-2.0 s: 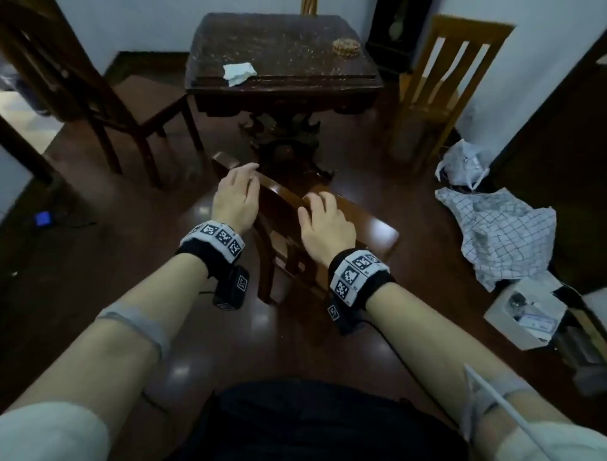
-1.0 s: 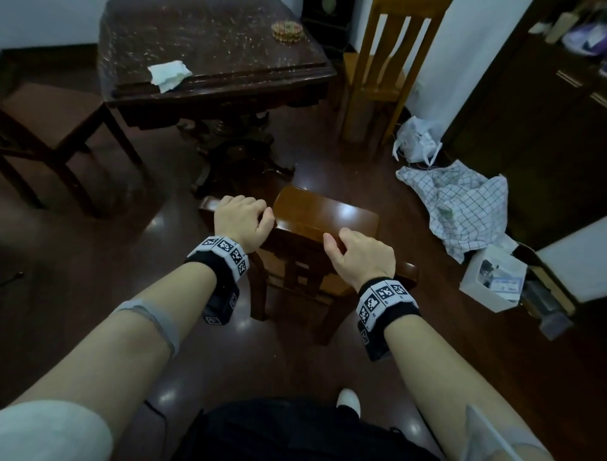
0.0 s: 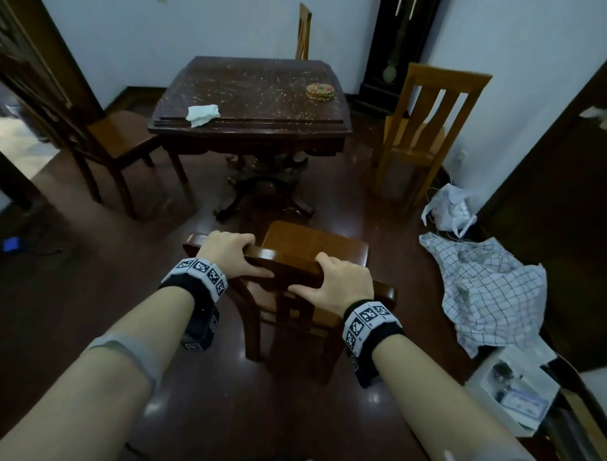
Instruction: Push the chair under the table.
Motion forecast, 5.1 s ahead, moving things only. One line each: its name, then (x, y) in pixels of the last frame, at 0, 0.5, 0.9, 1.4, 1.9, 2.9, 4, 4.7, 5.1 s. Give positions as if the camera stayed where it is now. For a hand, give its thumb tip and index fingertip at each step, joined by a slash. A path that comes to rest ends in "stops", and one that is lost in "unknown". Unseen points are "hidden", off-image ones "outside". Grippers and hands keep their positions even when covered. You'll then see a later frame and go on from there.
dark brown wooden chair: (292, 280) (291, 267) (274, 233) (254, 182) (250, 169) (244, 187) (238, 150) (239, 135) (247, 131)
left hand: (275, 272)/(246, 257) (279, 260)/(246, 250) (261, 226)/(234, 217) (243, 176)/(221, 167) (232, 157)/(215, 153) (229, 177)/(211, 175) (221, 141)/(200, 141) (229, 126)/(208, 124) (236, 122)/(215, 121)
right hand: (290, 284)/(317, 262) (293, 267)/(320, 259) (273, 231)/(298, 230) (252, 176)/(275, 179) (256, 170)/(271, 162) (263, 182)/(284, 177) (251, 147)/(269, 141) (256, 130)/(274, 124) (263, 125)/(279, 119)

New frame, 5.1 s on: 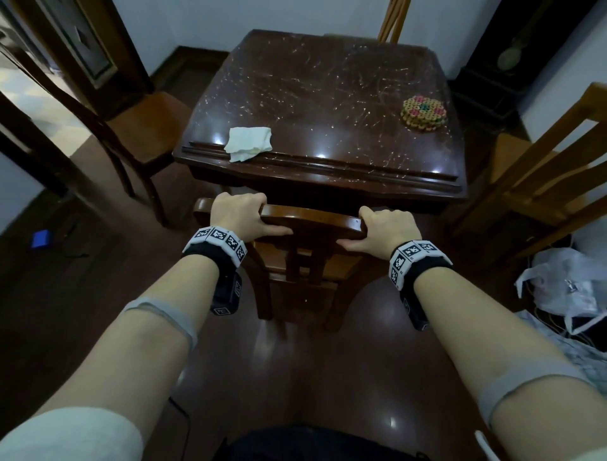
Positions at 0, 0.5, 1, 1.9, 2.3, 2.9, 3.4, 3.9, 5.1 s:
dark brown wooden chair: (308, 242) (301, 239) (304, 242) (307, 240) (301, 241) (179, 181) stops
dark brown wooden chair: (128, 133) (128, 133) (128, 133) (128, 133) (128, 133) (128, 133) (128, 133) (117, 115) (150, 135)
left hand: (292, 228)/(257, 217) (282, 221)/(252, 208) (286, 221)/(253, 212) (285, 220)/(258, 209) (245, 193)/(252, 182) (81, 155)/(87, 157) (3, 106)/(11, 110) outside outside
right hand: (338, 240)/(367, 220) (331, 232)/(359, 216) (331, 234)/(360, 218) (332, 232)/(362, 220) (309, 230)/(318, 208) (99, 158)/(111, 160) (52, 105)/(60, 109) outside (1, 49)/(17, 49)

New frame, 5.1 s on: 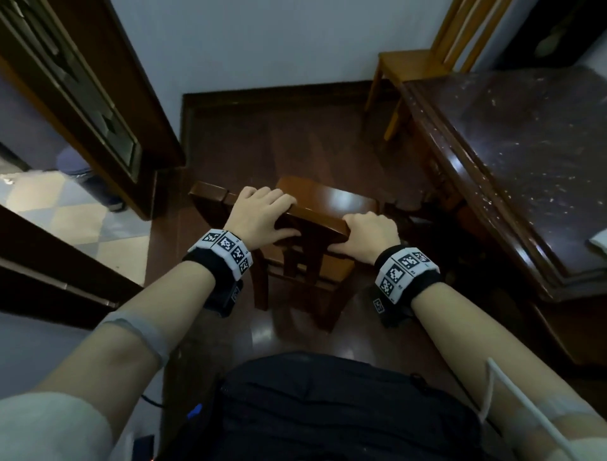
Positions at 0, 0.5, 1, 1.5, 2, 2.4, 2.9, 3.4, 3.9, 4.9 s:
dark brown wooden chair: (305, 238) (317, 250) (320, 254) (317, 253) (319, 251) (319, 235) (320, 221) (316, 218) (334, 229) (348, 226)
left hand: (298, 231)/(291, 205) (285, 234)/(266, 214) (281, 240)/(264, 218) (274, 205)/(268, 213) (269, 180)/(253, 196) (266, 139)/(250, 153) (267, 108)/(252, 124) (259, 102)/(245, 116) (294, 125)/(278, 137) (334, 144)/(313, 155)
right hand: (328, 245)/(346, 234) (317, 258)/(342, 247) (311, 270)/(341, 260) (304, 265)/(339, 262) (299, 246)/(333, 246) (290, 206)/(325, 209) (284, 177)/(319, 179) (272, 167)/(304, 172) (314, 187)/(346, 188) (353, 194)/(381, 199)

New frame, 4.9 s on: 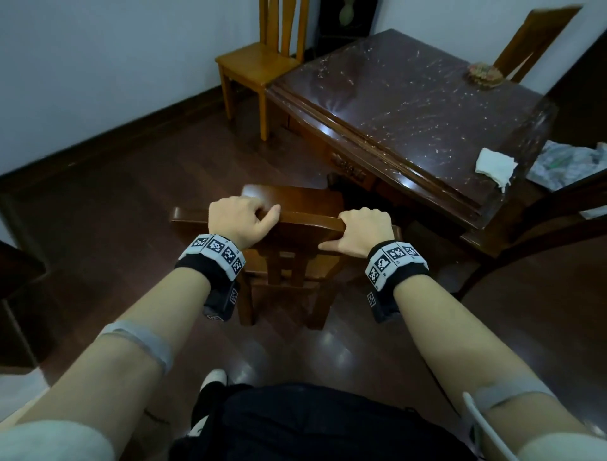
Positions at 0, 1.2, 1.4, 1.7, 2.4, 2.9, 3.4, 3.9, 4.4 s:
dark brown wooden chair: (289, 247) (186, 183) (196, 164) (201, 153) (180, 163) (174, 169) (194, 168) (247, 167) (279, 161)
left hand: (277, 204)/(254, 222) (190, 143)/(180, 156) (198, 127)/(192, 143) (207, 126)/(196, 139) (192, 166)/(182, 145) (182, 171)/(181, 151) (200, 171)/(195, 150) (252, 163)/(243, 147) (284, 155)/(272, 142)
right hand: (318, 243)/(344, 232) (222, 195)/(251, 192) (229, 180)/(260, 172) (234, 174)/(262, 177) (213, 185)/(242, 195) (199, 193)/(223, 207) (224, 199)/(257, 213) (276, 192)/(306, 203) (306, 182)/(337, 192)

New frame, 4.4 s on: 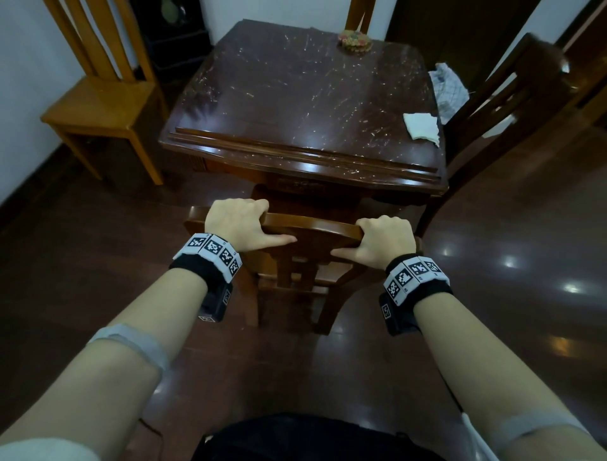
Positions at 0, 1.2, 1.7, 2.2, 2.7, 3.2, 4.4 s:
dark brown wooden chair: (302, 249) (292, 212) (284, 213) (283, 212) (285, 213) (259, 203) hidden
left hand: (297, 237)/(261, 222) (285, 197)/(249, 187) (283, 199)/(251, 189) (282, 199)/(248, 189) (281, 195)/(261, 188) (127, 134)/(134, 135) outside
right hand: (331, 250)/(363, 241) (317, 213)/(347, 207) (316, 214)/(345, 208) (318, 213)/(348, 206) (317, 214)/(342, 192) (135, 140)/(159, 135) (43, 92)/(38, 94)

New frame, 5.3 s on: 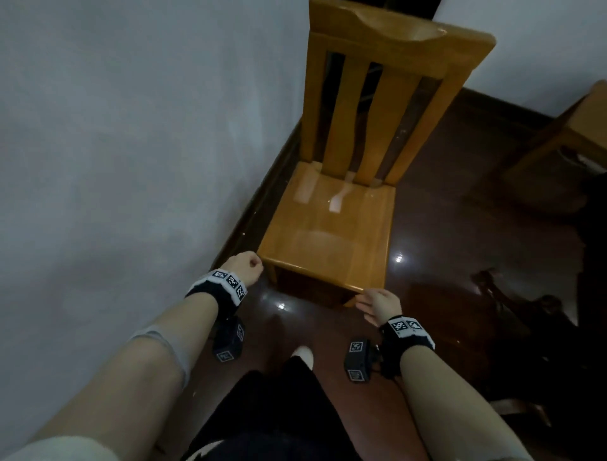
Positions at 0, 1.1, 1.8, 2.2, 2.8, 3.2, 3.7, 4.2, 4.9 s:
left hand: (261, 265)/(263, 269) (272, 241)/(262, 236) (311, 287)/(298, 293) (367, 324)/(359, 329) (332, 253)/(308, 242) (341, 253)/(308, 234) (349, 276)/(319, 261) (349, 310)/(336, 289) (311, 270)/(314, 261)
right hand: (365, 289)/(360, 291) (298, 262)/(294, 273) (345, 302)/(345, 309) (413, 317)/(413, 323) (373, 319)/(359, 327) (367, 308)/(358, 316) (394, 329)/(384, 339) (426, 347)/(416, 353) (398, 296)/(392, 298)

